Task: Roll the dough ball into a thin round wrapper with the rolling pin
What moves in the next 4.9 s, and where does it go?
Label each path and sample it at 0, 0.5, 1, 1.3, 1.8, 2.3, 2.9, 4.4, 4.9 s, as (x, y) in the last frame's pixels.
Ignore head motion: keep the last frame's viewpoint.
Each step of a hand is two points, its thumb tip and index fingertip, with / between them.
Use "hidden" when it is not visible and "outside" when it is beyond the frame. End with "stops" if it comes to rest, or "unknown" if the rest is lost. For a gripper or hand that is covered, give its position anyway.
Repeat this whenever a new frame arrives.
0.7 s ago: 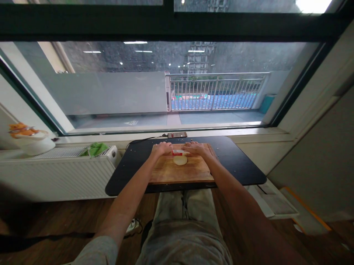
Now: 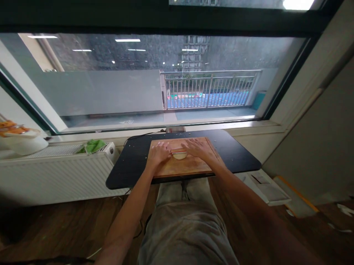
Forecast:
left hand: (170, 148)/(169, 145) (170, 146)/(168, 145) (166, 139)/(165, 139) (167, 137)/(165, 138) (169, 138)/(166, 139) (171, 139)/(168, 138) (170, 140)/(169, 140) (166, 148)/(168, 145) (165, 149)/(165, 144)
right hand: (187, 148)/(181, 144) (186, 145)/(181, 139) (185, 135)/(187, 137) (187, 135)/(187, 138) (188, 137)/(189, 138) (191, 142)/(190, 141) (189, 144)/(189, 145) (182, 151)/(186, 149) (184, 143)/(186, 147)

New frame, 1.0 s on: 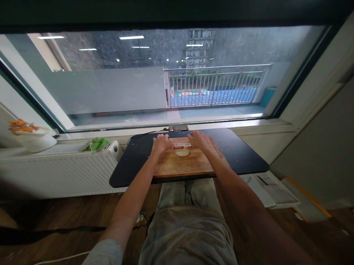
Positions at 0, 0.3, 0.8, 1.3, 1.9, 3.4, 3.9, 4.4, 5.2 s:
left hand: (169, 139)/(168, 139) (170, 137)/(168, 137) (172, 138)/(169, 138) (174, 138)/(171, 137) (173, 139)/(172, 140) (170, 148)/(171, 144) (168, 148)/(168, 144) (169, 149)/(169, 148) (187, 159)/(185, 148)
right hand: (189, 135)/(190, 136) (190, 134)/(191, 137) (192, 136)/(193, 137) (194, 142)/(194, 140) (193, 144)/(193, 144) (185, 151)/(189, 149) (187, 143)/(189, 147) (183, 136)/(183, 134) (178, 137)/(176, 135)

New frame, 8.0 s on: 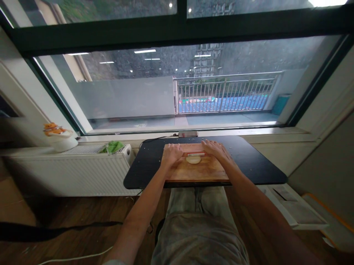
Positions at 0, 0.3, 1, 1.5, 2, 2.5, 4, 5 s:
left hand: (179, 148)/(178, 149) (179, 149)/(179, 149) (182, 156)/(179, 151) (178, 146)/(177, 147) (178, 144)/(177, 144) (179, 147)/(178, 148) (183, 153)/(180, 151) (180, 155)/(179, 156)
right hand: (203, 145)/(201, 142) (206, 151)/(203, 150) (206, 155)/(204, 152) (204, 145)/(204, 141) (203, 143)/(204, 140) (206, 149)/(205, 147) (206, 150)/(204, 148) (208, 156)/(209, 158)

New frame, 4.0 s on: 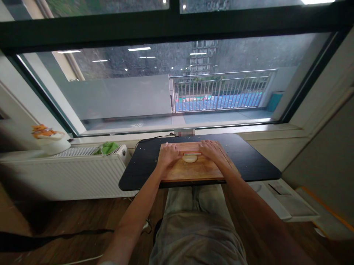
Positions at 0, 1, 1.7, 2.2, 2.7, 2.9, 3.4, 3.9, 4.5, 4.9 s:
wooden rolling pin: (190, 153) (190, 159) (190, 161) (190, 159) (190, 153) (191, 152) (191, 152) (192, 151) (194, 151) (195, 150)
right hand: (202, 148)/(201, 146) (204, 154)/(205, 156) (205, 157)/(206, 154) (204, 154)/(205, 156) (201, 147)/(200, 146) (201, 144)/(200, 144) (200, 144)/(199, 142) (204, 141)/(201, 137) (197, 155)/(194, 157) (199, 155)/(193, 155)

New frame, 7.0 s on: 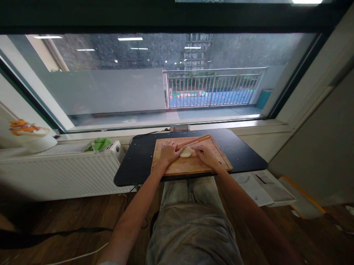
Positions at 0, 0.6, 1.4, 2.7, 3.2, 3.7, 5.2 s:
right hand: (196, 150)/(189, 148) (192, 151)/(188, 153) (191, 151)/(187, 150) (187, 157)/(186, 156) (189, 156)/(187, 155) (188, 154)/(186, 154) (189, 151)/(185, 151)

